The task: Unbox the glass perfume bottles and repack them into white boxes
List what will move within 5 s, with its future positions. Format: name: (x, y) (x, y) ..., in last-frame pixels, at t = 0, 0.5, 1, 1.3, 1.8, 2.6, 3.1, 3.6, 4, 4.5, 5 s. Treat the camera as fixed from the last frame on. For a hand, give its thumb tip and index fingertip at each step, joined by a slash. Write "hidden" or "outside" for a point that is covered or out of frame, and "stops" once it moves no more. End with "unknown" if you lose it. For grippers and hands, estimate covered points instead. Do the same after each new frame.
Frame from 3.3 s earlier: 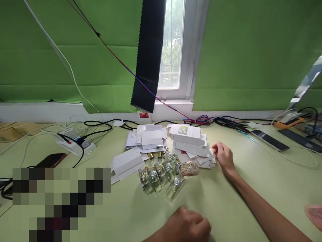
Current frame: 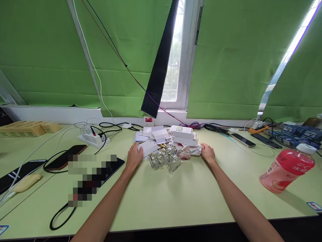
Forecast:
left hand: (141, 147)/(141, 144) (141, 147)/(142, 145) (141, 147)/(142, 145) (141, 147)/(142, 145) (141, 147)/(141, 145) (141, 146)/(140, 143) (134, 149)/(137, 147) (135, 151)/(139, 151) (135, 150)/(139, 151) (146, 144)/(148, 144) (148, 146)/(149, 145)
right hand: (203, 147)/(198, 147) (204, 147)/(198, 146) (204, 147)/(199, 146) (204, 147)/(199, 146) (204, 147)/(199, 146) (204, 147)/(199, 145) (203, 146)/(204, 143) (202, 146)/(202, 144) (203, 147)/(202, 144) (192, 141)/(191, 139) (178, 151)/(175, 149)

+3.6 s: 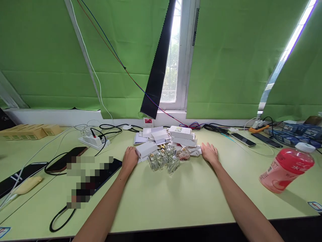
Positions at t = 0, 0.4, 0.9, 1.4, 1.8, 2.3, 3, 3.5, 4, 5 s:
plain white carton: (146, 149) (146, 149) (146, 149) (148, 148) (148, 149) (146, 146) (143, 139) (148, 141) (146, 146) (141, 147)
left hand: (135, 152)/(139, 152) (135, 151)/(139, 152) (146, 145)/(147, 145) (147, 148)/(148, 146) (148, 152)/(145, 146) (146, 148)/(144, 143) (142, 142)/(141, 138) (147, 144)/(145, 139) (147, 148)/(145, 144) (169, 167)/(163, 176)
right hand: (202, 147)/(202, 144) (202, 147)/(202, 144) (191, 142)/(190, 139) (177, 152)/(174, 150) (169, 160)/(167, 155) (167, 162)/(163, 157) (168, 158)/(166, 154) (180, 149)/(177, 146) (193, 139)/(192, 134) (195, 139)/(194, 138)

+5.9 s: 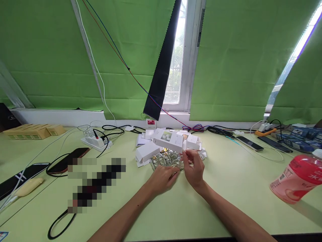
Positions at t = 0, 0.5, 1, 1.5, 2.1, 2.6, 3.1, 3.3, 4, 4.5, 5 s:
white perfume box with green flower picture: (168, 139) (159, 145) (163, 141) (156, 142) (164, 143) (171, 148) (173, 143) (175, 141) (178, 142) stops
left hand: (178, 173)/(180, 174) (175, 172)/(176, 175) (168, 156)/(169, 156) (168, 154)/(166, 153) (169, 158)/(170, 155) (172, 162)/(175, 158) (168, 155)/(165, 150) (170, 158)/(164, 148) (171, 160)/(168, 158) (171, 161)/(170, 156) (170, 158)/(169, 158)
right hand: (185, 154)/(184, 153) (178, 160)/(175, 159) (179, 160)/(177, 158) (172, 167)/(166, 164) (187, 154)/(188, 147) (186, 156)/(183, 144) (183, 155)/(184, 142) (182, 154)/(184, 142) stops

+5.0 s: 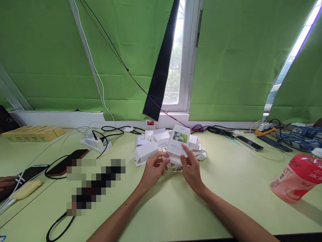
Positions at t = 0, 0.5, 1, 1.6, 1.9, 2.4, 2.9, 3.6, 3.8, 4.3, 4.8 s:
left hand: (170, 158)/(169, 158) (168, 156)/(166, 157) (167, 155)/(164, 155) (166, 154)/(161, 156) (166, 154)/(161, 156) (166, 154)/(162, 156) (166, 155)/(162, 156) (165, 155)/(154, 151) (165, 154)/(156, 150) (166, 154)/(163, 148) (167, 154)/(163, 149)
right hand: (182, 155)/(181, 144) (182, 155)/(179, 144) (179, 157)/(177, 146) (173, 163)/(175, 146) (173, 162)/(175, 146) (174, 161)/(175, 146) (175, 161)/(175, 147) stops

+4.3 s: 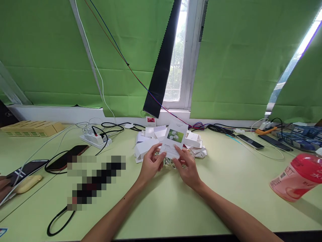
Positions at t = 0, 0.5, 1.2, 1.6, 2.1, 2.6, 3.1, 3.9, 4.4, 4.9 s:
left hand: (166, 151)/(163, 145) (167, 151)/(163, 146) (168, 153)/(162, 139) (167, 153)/(163, 139) (167, 153)/(163, 139) (169, 155)/(166, 141) (169, 156)/(167, 145) (169, 157)/(169, 149) (169, 157)/(169, 149) (171, 159)/(170, 144)

